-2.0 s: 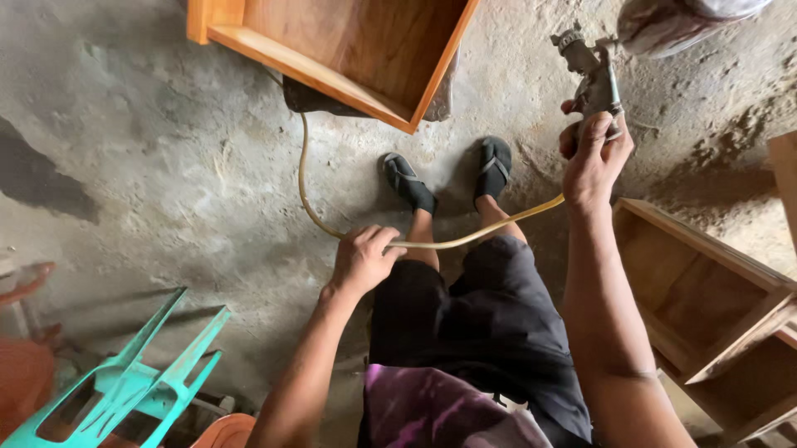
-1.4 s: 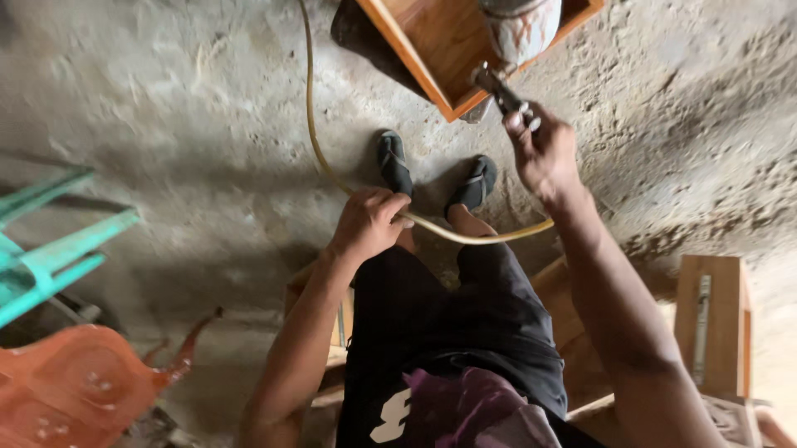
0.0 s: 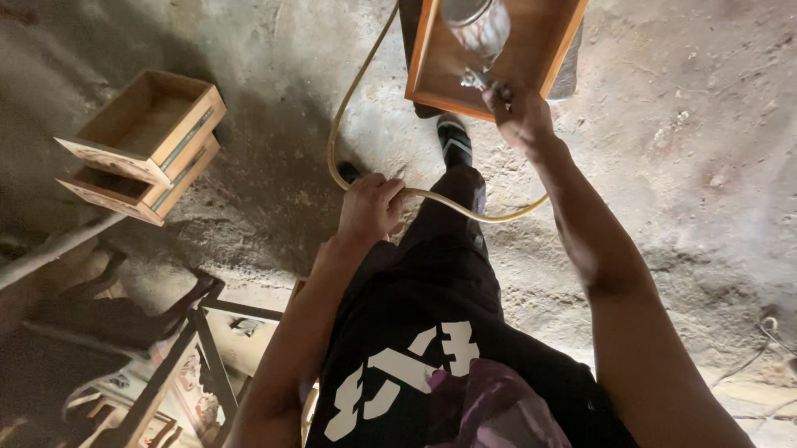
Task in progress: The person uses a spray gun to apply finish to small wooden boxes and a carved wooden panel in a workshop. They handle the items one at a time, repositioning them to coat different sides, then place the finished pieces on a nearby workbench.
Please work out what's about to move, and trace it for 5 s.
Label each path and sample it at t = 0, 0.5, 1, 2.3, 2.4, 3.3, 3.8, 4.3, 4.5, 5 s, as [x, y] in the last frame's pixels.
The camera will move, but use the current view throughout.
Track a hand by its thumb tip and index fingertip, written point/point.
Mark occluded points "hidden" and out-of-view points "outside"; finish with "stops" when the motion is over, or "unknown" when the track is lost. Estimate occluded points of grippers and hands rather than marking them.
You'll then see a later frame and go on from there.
metal spray gun with paint cup: [478, 65] [488, 15] hidden hidden hidden [495, 68] [483, 104] [484, 114] [445, 103] [497, 129]
yellowish air hose: [405, 192] [412, 190] [414, 177] [415, 181] [417, 180] [342, 157] [304, 154] [310, 137] [307, 130] [317, 134]
left hand: [408, 191]/[399, 190] [421, 193]/[407, 191] [420, 183]/[408, 178] [420, 187]/[409, 182] [420, 186]/[408, 182] [343, 163]/[342, 150] [305, 152]/[303, 142] [313, 141]/[313, 129] [310, 135]/[311, 122] [320, 140]/[323, 125]
right hand: [490, 90]/[498, 96] [496, 26]/[503, 41] outside unknown

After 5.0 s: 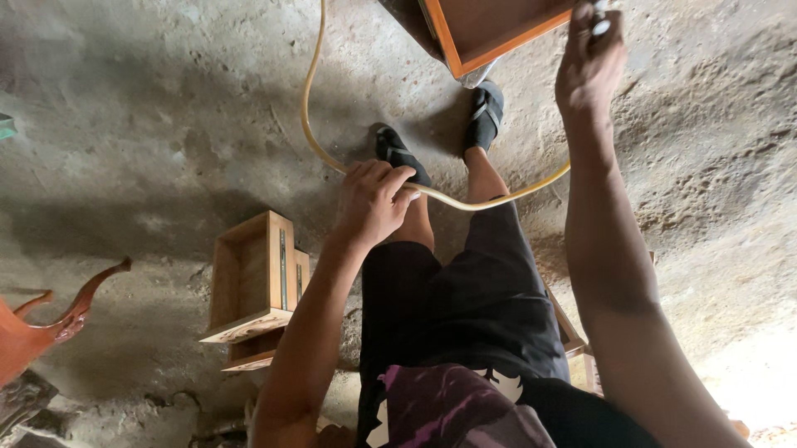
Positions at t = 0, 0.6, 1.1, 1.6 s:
metal spray gun with paint cup: [599, 15] [497, 5] outside outside
yellowish air hose: [408, 185] [396, 172] [414, 164] [403, 151]
left hand: [416, 189]/[408, 173] [402, 174]/[396, 156] [419, 167]/[411, 148] [407, 155]/[399, 133]
right hand: [585, 6]/[583, 15] [494, 17]/[501, 33] outside/[581, 4] outside

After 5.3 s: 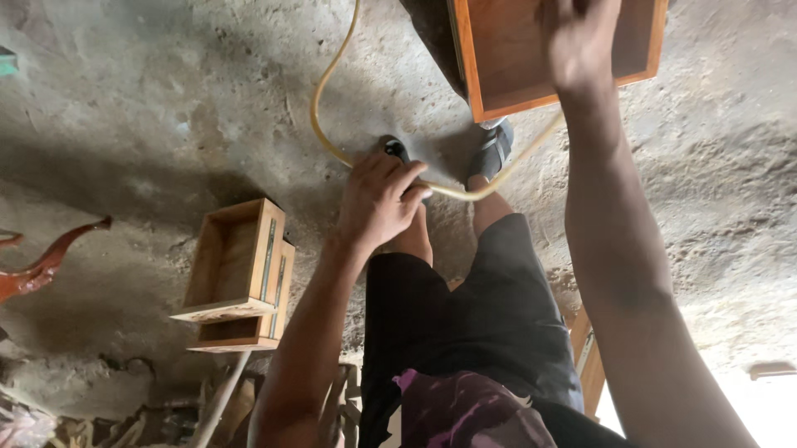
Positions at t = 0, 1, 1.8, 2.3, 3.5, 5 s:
metal spray gun with paint cup: hidden [646, 64] [632, 122] [777, 49] hidden outside
yellowish air hose: [421, 184] [452, 205] [445, 233] [549, 249] outside outside
left hand: [428, 187]/[420, 169] [457, 212]/[460, 189] [454, 240]/[456, 217] [552, 258]/[546, 247] unknown

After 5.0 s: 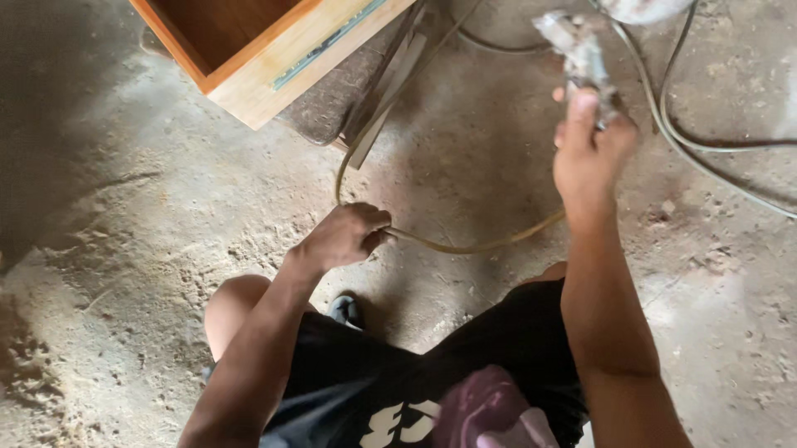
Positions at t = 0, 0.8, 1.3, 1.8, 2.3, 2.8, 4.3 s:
metal spray gun with paint cup: [585, 52] [488, 54] [500, 54] [410, 102] [316, 164] [401, 101] hidden
yellowish air hose: [391, 231] [410, 201] [382, 194] [379, 246] [361, 271] [369, 259] [375, 235]
left hand: [389, 234]/[385, 236] [403, 192]/[401, 200] [376, 195]/[369, 197] [372, 241]/[372, 242] [352, 270]/[357, 261] [365, 254]/[361, 258] [367, 238]/[370, 235]
right hand: [586, 85]/[573, 84] [486, 78]/[509, 79] [491, 66]/[494, 69] [416, 135]/[418, 148] [338, 197]/[347, 196] [411, 133]/[410, 137] [493, 23]/[491, 44]

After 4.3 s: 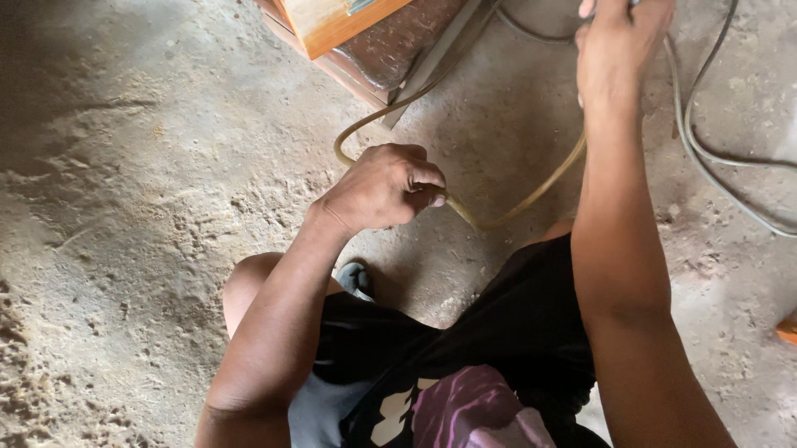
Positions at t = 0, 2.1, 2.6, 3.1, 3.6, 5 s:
metal spray gun with paint cup: hidden hidden [544, 28] [374, 118] [260, 81] outside
yellowish air hose: [448, 199] [449, 209] [456, 229] [436, 266] [369, 355] [175, 359]
left hand: [439, 202]/[441, 198] [441, 211]/[445, 203] [438, 210]/[435, 226] [426, 260]/[428, 253] [363, 346]/[357, 349] [170, 358]/[164, 332]

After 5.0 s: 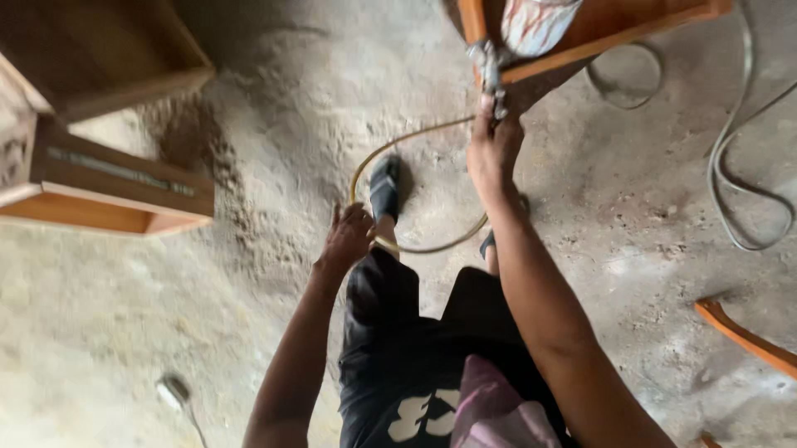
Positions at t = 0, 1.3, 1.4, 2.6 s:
metal spray gun with paint cup: [501, 55] outside outside outside
yellowish air hose: [379, 241] outside outside outside
left hand: [376, 240]/[374, 228] outside outside outside
right hand: [488, 105]/[486, 109] outside outside unknown

